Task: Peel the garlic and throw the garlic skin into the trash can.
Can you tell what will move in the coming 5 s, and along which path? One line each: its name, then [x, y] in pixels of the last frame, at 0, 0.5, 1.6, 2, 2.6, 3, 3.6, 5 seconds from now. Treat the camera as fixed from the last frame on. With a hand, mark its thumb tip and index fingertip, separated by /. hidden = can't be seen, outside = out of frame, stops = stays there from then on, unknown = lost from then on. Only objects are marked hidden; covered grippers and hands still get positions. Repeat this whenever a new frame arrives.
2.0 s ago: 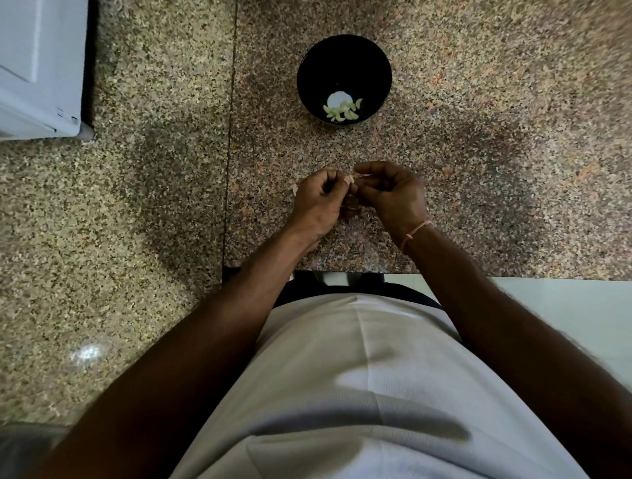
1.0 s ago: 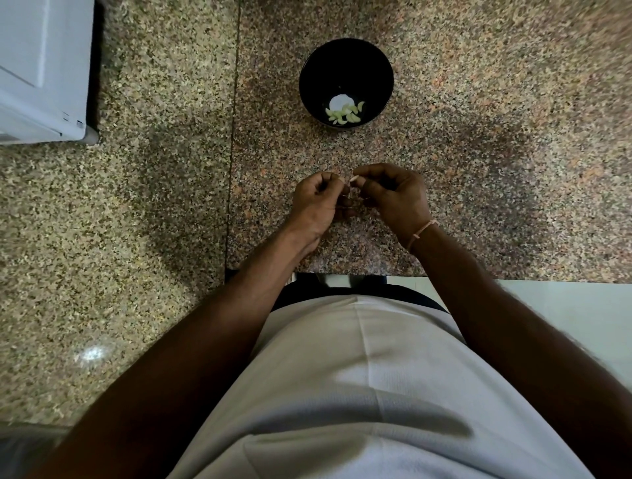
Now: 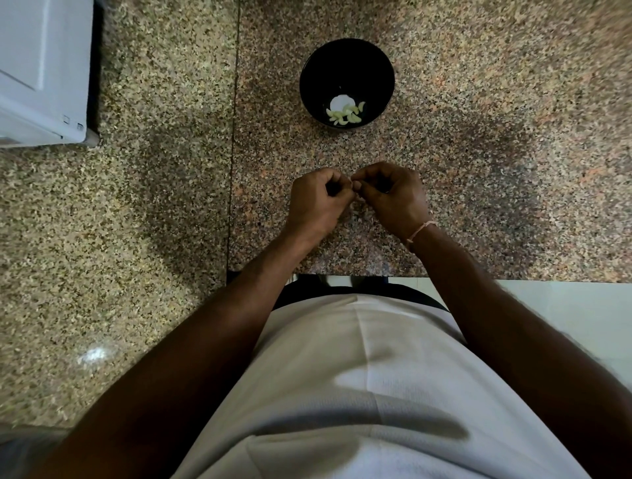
small garlic clove: [354, 186] [351, 184] [333, 174] [326, 171] stops
left hand: [350, 189]/[346, 193] [347, 186]/[343, 192] [323, 208]/[323, 201] [320, 208]/[321, 196] [325, 205]/[330, 194] [327, 210]/[328, 201] [331, 197]/[326, 192] [335, 211]/[348, 198]
right hand: [356, 186]/[356, 180] [356, 183]/[356, 182] [336, 170]/[335, 167] [341, 167]/[338, 163] [347, 200]/[324, 187] [358, 212]/[327, 187] [331, 191]/[336, 193] [375, 217]/[346, 192]

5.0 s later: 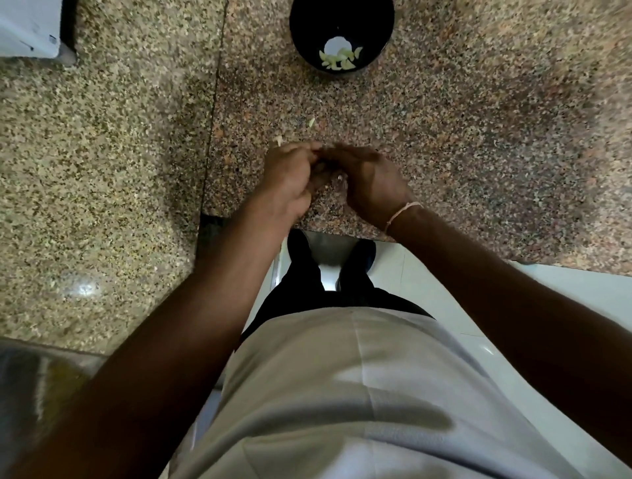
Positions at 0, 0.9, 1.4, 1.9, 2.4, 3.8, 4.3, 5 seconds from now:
bunch of garlic skins: hidden hidden [311, 175] [313, 173] [303, 172] [313, 184] [290, 232] [325, 244]
left hand: [312, 164]/[326, 152] [276, 161]/[272, 136] [288, 194]/[285, 162] [278, 182]/[275, 153] [266, 172]/[274, 168] [303, 156]/[320, 162] [267, 236]/[276, 216] [310, 261]/[308, 240]
right hand: [351, 175]/[324, 144] [369, 161]/[369, 131] [351, 181]/[353, 145] [318, 186]/[317, 146] [304, 192]/[300, 180] [343, 135]/[340, 150] [359, 113]/[331, 138] [325, 183]/[307, 201]

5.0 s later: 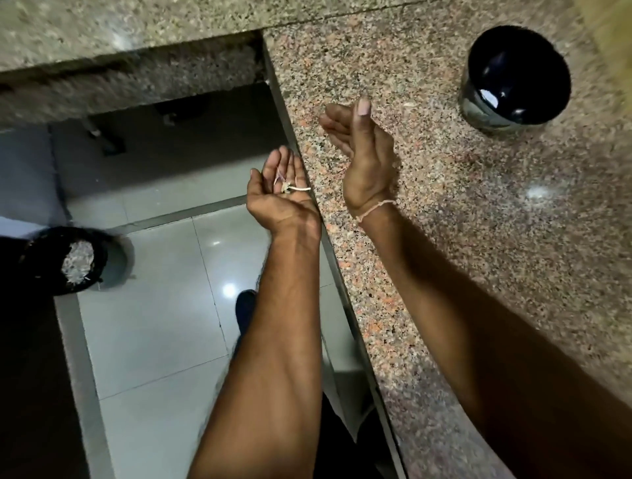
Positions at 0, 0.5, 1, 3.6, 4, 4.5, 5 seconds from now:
bunch of garlic skins: [289, 187] [291, 182] [280, 174] [286, 184] [273, 196] [81, 258] [8, 279]
left hand: [263, 170]/[288, 154] [266, 159]/[287, 148] [256, 155]/[279, 139] [260, 164]/[281, 147] [247, 172]/[271, 162] [24, 244]/[42, 228] outside
right hand: [366, 107]/[332, 118] [328, 112]/[291, 130] [380, 98]/[348, 111] [373, 92]/[337, 93] [336, 127]/[282, 138] [30, 166]/[1, 197] outside

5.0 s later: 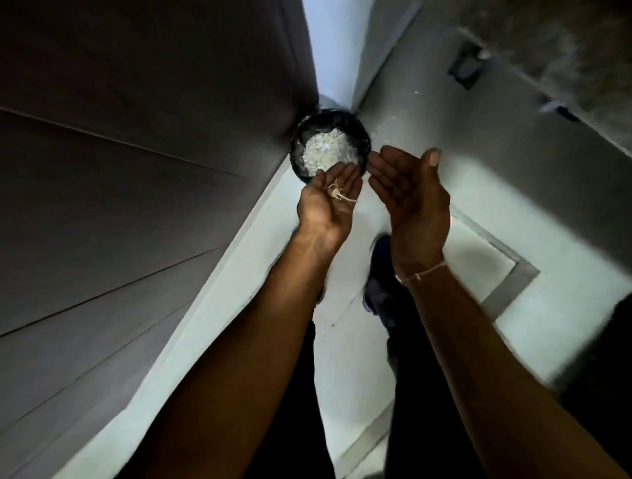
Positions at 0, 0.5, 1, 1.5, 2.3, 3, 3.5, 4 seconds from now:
bunch of garlic skins: [338, 194] [316, 152] [315, 149] [315, 146] hidden hidden hidden hidden
left hand: [326, 176]/[348, 171] [304, 144]/[316, 137] [289, 136]/[324, 138] [306, 135]/[321, 134] [317, 150]/[325, 140] [331, 150]/[342, 131] [322, 136]/[327, 125] [316, 136]/[318, 131]
right hand: [428, 159]/[383, 157] [339, 121]/[316, 127] [315, 148]/[304, 149] [322, 153]/[311, 141] [329, 141]/[317, 130] [327, 147]/[321, 136] [339, 121]/[338, 114] [335, 134]/[323, 130]

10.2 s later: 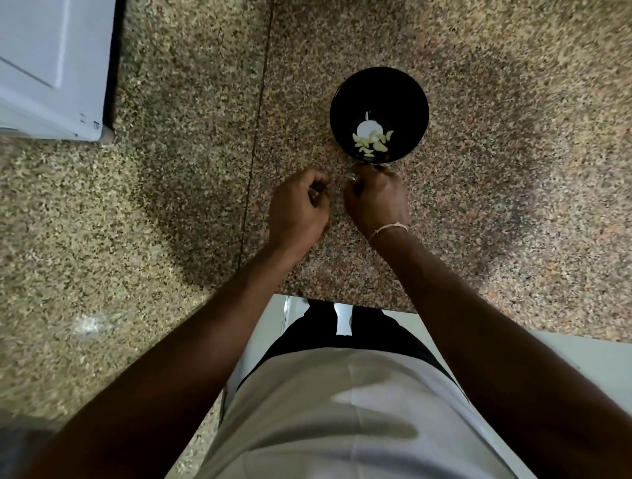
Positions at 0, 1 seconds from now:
left hand: [327, 191]/[328, 183] [289, 342]/[286, 339]
right hand: [352, 181]/[353, 174] [306, 317]/[315, 322]

